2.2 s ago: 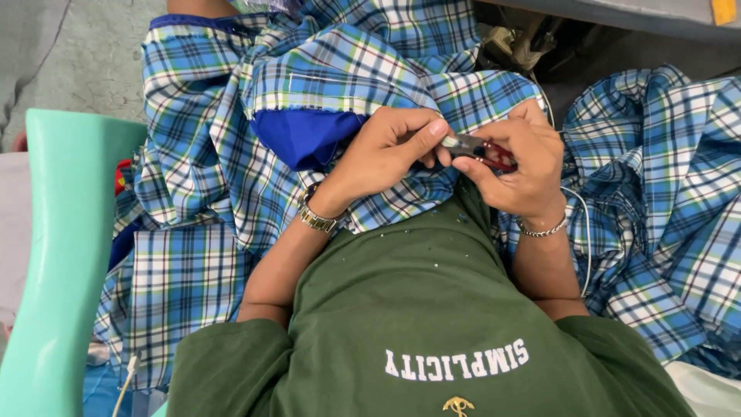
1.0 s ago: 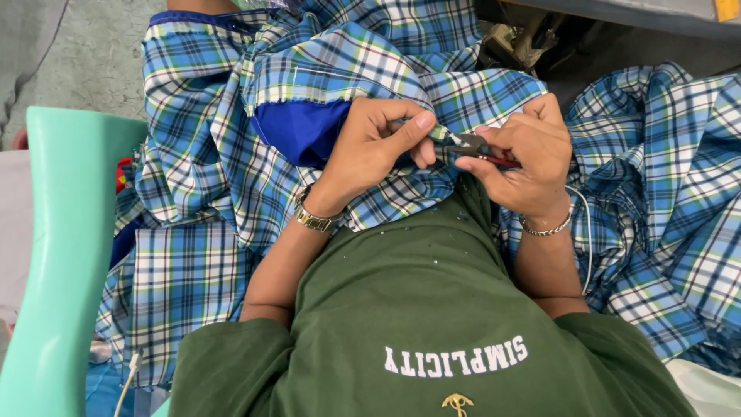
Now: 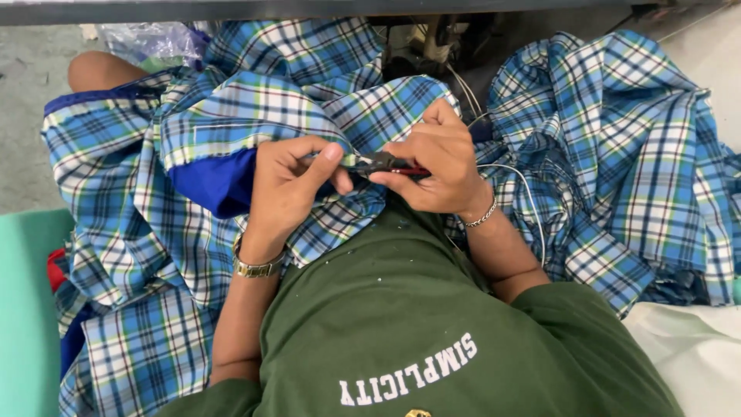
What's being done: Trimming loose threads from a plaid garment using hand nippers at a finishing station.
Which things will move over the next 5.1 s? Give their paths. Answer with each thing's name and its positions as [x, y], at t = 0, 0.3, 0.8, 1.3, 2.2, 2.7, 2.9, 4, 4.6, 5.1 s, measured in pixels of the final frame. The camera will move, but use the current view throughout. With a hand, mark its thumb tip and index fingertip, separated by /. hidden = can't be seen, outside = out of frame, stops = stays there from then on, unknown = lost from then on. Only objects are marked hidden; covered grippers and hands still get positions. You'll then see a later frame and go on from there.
red-handled thread nippers: [390, 167] [412, 154] [426, 158] [400, 158] [399, 161] [401, 166] [399, 167] [395, 167] [390, 171] [384, 168]
blue plaid garment with blue lining: [237, 162] [236, 160] [232, 172] stops
left hand: [339, 142]/[350, 161] [344, 143]/[349, 155] [351, 147]/[366, 141] [353, 158]/[371, 149] [356, 159]/[377, 165] [361, 172]/[379, 164] [361, 170]/[381, 166] [372, 182]/[388, 165] [371, 185]/[388, 175] [369, 180]/[391, 168]
right hand: [370, 173]/[385, 152] [380, 156]/[397, 147] [403, 175]/[418, 141] [380, 166]/[396, 143] [380, 170]/[399, 152] [380, 173]/[399, 161] [379, 175]/[397, 159] [375, 176]/[393, 159] [369, 178]/[383, 160] [364, 171]/[380, 160]

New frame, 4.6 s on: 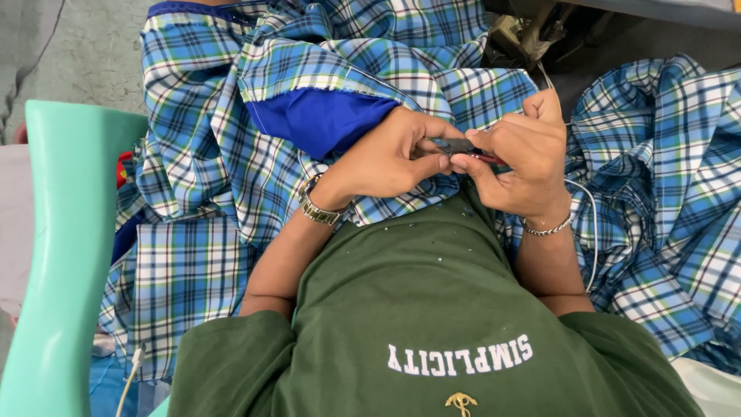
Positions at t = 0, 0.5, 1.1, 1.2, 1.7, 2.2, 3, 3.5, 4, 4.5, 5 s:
red-handled thread nippers: [475, 152] [470, 147] [473, 149] [474, 149] [474, 156] [473, 158] [471, 160] [478, 153] [508, 145] [489, 158] [486, 162]
left hand: [453, 161]/[473, 155] [452, 155]/[478, 149] [424, 132]/[439, 138] [429, 133]/[444, 141] [433, 146]/[458, 154] [437, 162]/[456, 145] [443, 168]/[471, 153] [435, 155]/[468, 140] [446, 145]/[459, 158] [457, 166]/[474, 169] [456, 170]/[474, 166]
right hand: [452, 153]/[469, 139] [450, 145]/[467, 138] [451, 153]/[469, 141] [451, 153]/[470, 141] [448, 157]/[468, 146] [451, 159]/[466, 148] [451, 162]/[468, 148] [440, 168]/[463, 137] [478, 135]/[496, 139] [469, 173]/[488, 144] [465, 172]/[484, 150]

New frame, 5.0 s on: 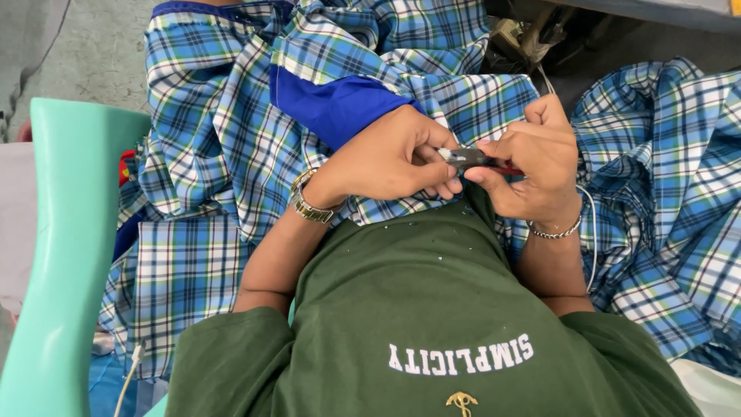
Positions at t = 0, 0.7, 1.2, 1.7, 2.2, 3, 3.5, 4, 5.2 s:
red-handled thread nippers: [484, 161] [477, 159] [477, 156] [472, 155] [496, 148] [528, 136] [520, 133] [502, 142] [599, 166]
blue plaid garment with blue lining: [321, 110] [320, 110] [317, 108] [317, 109] [315, 107] [316, 111] [314, 111] [307, 109] [355, 123]
left hand: [454, 168]/[472, 165] [458, 174]/[455, 179] [464, 172]/[432, 184] [459, 170]/[453, 177] [431, 112]/[448, 107] [444, 133]/[442, 134] [437, 116]/[419, 131] [427, 118]/[420, 114] [358, 90]/[346, 130]
right hand: [463, 171]/[482, 149] [464, 165]/[479, 153] [460, 163]/[477, 148] [458, 158]/[472, 147] [467, 135]/[479, 136] [496, 125]/[511, 138] [484, 157]/[502, 111] [475, 156]/[490, 137] [577, 133]/[595, 121]

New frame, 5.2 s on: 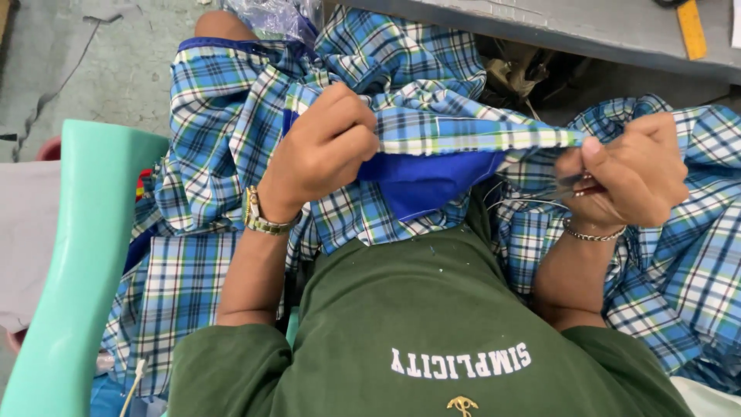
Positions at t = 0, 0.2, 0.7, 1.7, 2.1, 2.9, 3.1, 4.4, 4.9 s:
red-handled thread nippers: [582, 184] [584, 181] [570, 177] [571, 178] [519, 156] [510, 160] [511, 158] [506, 158] [502, 155]
blue plaid garment with blue lining: [365, 145] [368, 144] [335, 125] [332, 130] stops
left hand: [369, 116]/[357, 151] [365, 115]/[360, 154] [421, 184]/[433, 186] [435, 116]/[400, 171] [444, 132]/[416, 189] [443, 126]/[471, 160] [443, 128]/[470, 165] [443, 129]/[471, 161] [446, 132]/[474, 161]
right hand: [562, 155]/[577, 145] [566, 149]/[580, 140] [564, 139]/[556, 151] [562, 212]/[562, 159] [490, 171]/[524, 151] [486, 172]/[522, 152] [484, 170]/[523, 154] stops

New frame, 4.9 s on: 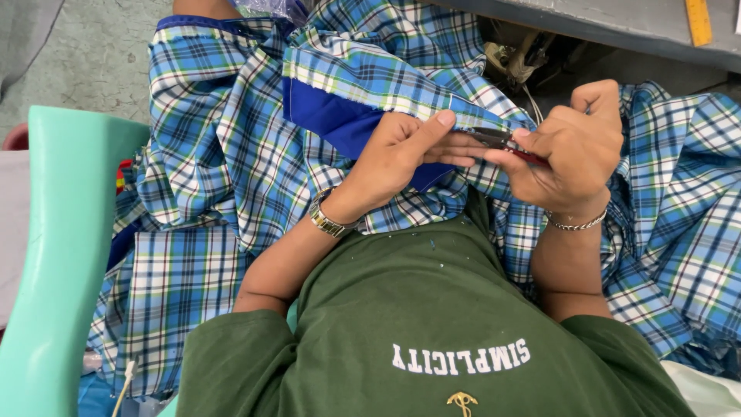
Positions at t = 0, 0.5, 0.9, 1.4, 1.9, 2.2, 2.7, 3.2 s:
red-handled thread nippers: [509, 144] [508, 141] [512, 132] [498, 130] [493, 133] [489, 132] [486, 133] [485, 137]
left hand: [453, 119]/[480, 150] [451, 113]/[470, 153] [445, 104]/[464, 131] [456, 113]/[466, 148] [459, 114]/[466, 155] [459, 109]/[461, 162] [446, 115]/[460, 156] [444, 132]/[448, 157]
right hand: [487, 159]/[526, 145] [489, 161]/[515, 137] [491, 147]/[515, 130] [480, 133]/[501, 119] [477, 137]/[494, 127] [472, 137]/[495, 125] [467, 138]/[489, 128] [469, 125]/[473, 120]

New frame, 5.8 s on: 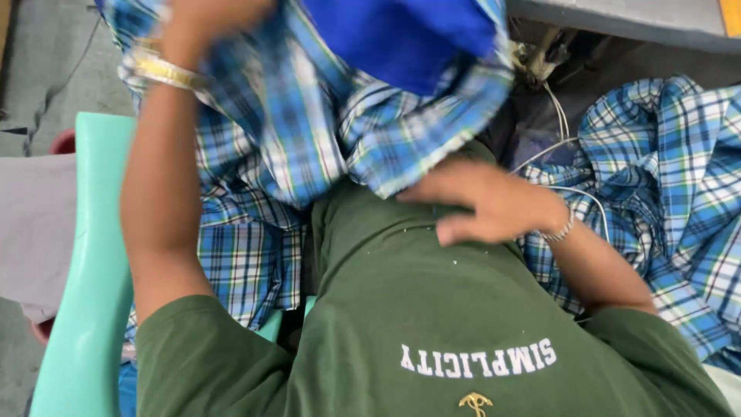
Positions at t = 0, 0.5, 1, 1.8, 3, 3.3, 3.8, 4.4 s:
blue plaid garment with blue lining: hidden hidden [334, 99] [345, 107] [376, 106] [392, 120] [418, 114] [429, 99]
right hand: [439, 236]/[404, 196] [471, 248]/[424, 217] [529, 210]/[501, 177] [392, 98]/[370, 28] [563, 82]/[572, 77] [581, 126]/[609, 118] [509, 95]/[491, 90] [580, 78]/[567, 102]

